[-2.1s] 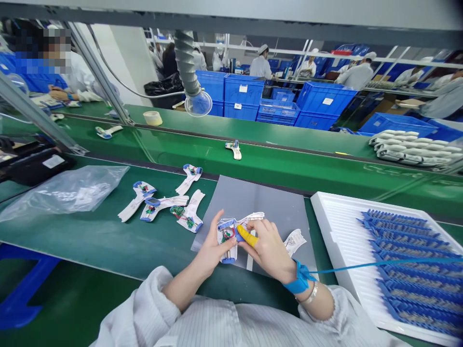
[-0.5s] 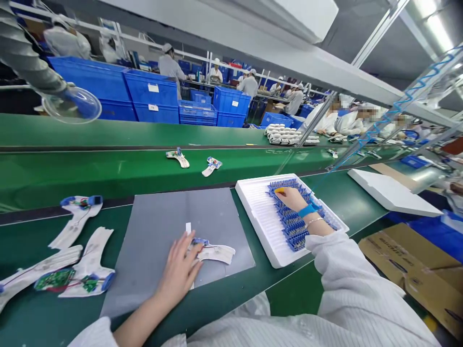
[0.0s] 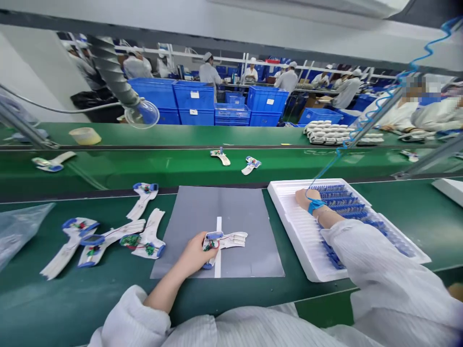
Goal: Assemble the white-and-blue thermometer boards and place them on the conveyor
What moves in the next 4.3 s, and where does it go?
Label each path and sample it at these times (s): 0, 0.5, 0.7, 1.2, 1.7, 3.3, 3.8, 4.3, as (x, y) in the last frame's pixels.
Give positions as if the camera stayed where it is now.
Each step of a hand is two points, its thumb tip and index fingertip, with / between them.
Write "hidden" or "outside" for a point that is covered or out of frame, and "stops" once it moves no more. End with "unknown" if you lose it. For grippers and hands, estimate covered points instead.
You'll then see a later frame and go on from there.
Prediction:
white-and-blue thermometer board: (220, 243) (188, 236) (191, 234) (183, 246) (182, 234) (252, 158) stops
white-and-blue thermometer board: (221, 155) (221, 155) (221, 155) (221, 155) (221, 155) (221, 155) (197, 207) (181, 241)
small blue plastic trigger: hidden hidden (259, 200) (207, 246) (200, 234) hidden hidden hidden
left hand: (218, 248)/(216, 239) (189, 242)/(195, 228) (192, 244)/(198, 224) (202, 245)/(199, 225) (194, 233)/(191, 222) unknown

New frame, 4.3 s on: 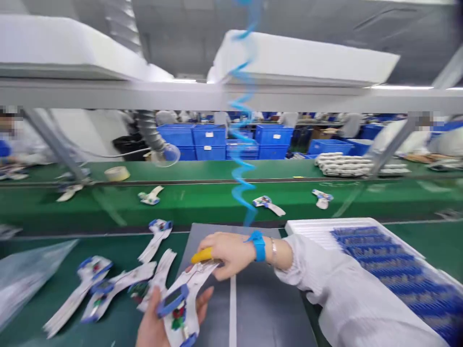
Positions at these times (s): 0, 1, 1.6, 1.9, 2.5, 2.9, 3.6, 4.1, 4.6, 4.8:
white-and-blue thermometer board: (186, 301) (174, 336) (181, 322) (187, 305) (187, 300) (196, 302) (198, 306) (187, 298) (191, 302) (209, 298)

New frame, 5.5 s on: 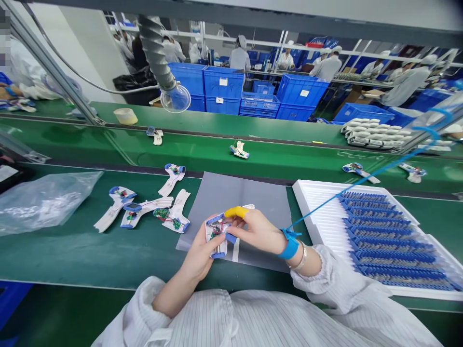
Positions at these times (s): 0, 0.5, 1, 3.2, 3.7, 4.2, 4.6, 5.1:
white-and-blue thermometer board: (220, 232) (213, 235) (212, 234) hidden hidden hidden (369, 153) (369, 153)
white-and-blue thermometer board: (239, 150) (239, 150) (239, 150) hidden outside (0, 205) stops
white-and-blue thermometer board: (155, 135) (155, 135) (155, 135) (155, 135) (145, 109) hidden (128, 248) (195, 231)
right hand: (227, 231)/(224, 222) (228, 238)/(227, 230) (228, 238)/(229, 232) (187, 143)/(186, 140) (199, 135)/(201, 134) (160, 201)/(150, 190) (204, 220)/(189, 216) (215, 235)/(203, 229)

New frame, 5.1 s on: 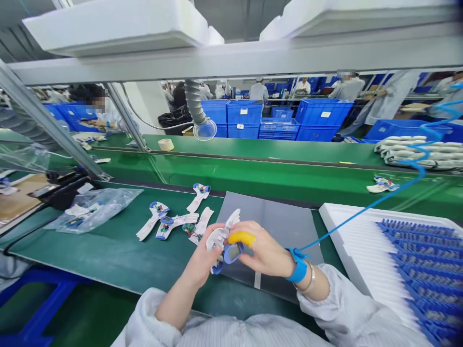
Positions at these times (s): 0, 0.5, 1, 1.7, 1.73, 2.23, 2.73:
white-and-blue thermometer board: (224, 243) (223, 264) (225, 265) (229, 243) (228, 242) (232, 241) (233, 241)
left hand: (219, 243)/(226, 227) (228, 254)/(237, 240) (234, 253)/(237, 242) (241, 264)/(235, 235) (241, 265)/(235, 235) (250, 271)/(237, 233) (248, 268)/(240, 233)
right hand: (238, 253)/(226, 245) (238, 260)/(230, 249) (239, 248)/(238, 247) (239, 246)/(231, 241) stops

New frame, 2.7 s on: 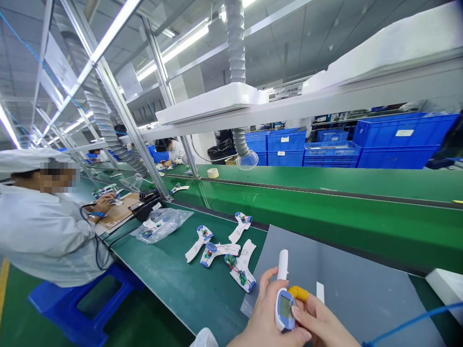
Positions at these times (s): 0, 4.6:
left hand: (307, 346)/(290, 287) (271, 291)/(266, 281)
right hand: (292, 305)/(283, 299) (325, 324)/(315, 314)

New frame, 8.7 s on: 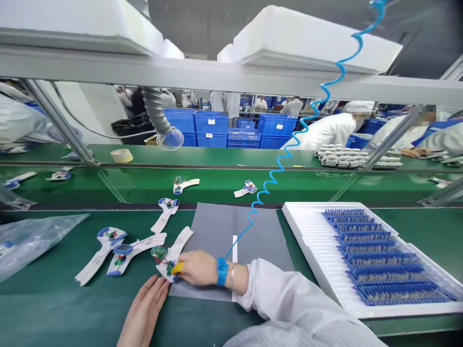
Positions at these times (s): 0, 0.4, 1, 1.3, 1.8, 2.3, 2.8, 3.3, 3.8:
white-and-blue thermometer board: (172, 257) (177, 254) (202, 262) (205, 296) (205, 295) (199, 279) (194, 271) (203, 270) (207, 264)
left hand: (160, 280)/(159, 273) (185, 268)/(182, 246) (206, 276)/(203, 252) (205, 290)/(220, 269) (209, 274)/(218, 265) (201, 267)/(207, 256) (195, 260)/(200, 250) (205, 271)/(209, 251) (225, 287)/(213, 256)
right hand: (175, 281)/(172, 277) (189, 285)/(185, 251) (220, 267)/(210, 262) (224, 279)/(206, 275) (222, 279)/(214, 270) (223, 262)/(219, 262) (223, 259)/(218, 259) (217, 261)/(214, 259) (213, 272)/(211, 270)

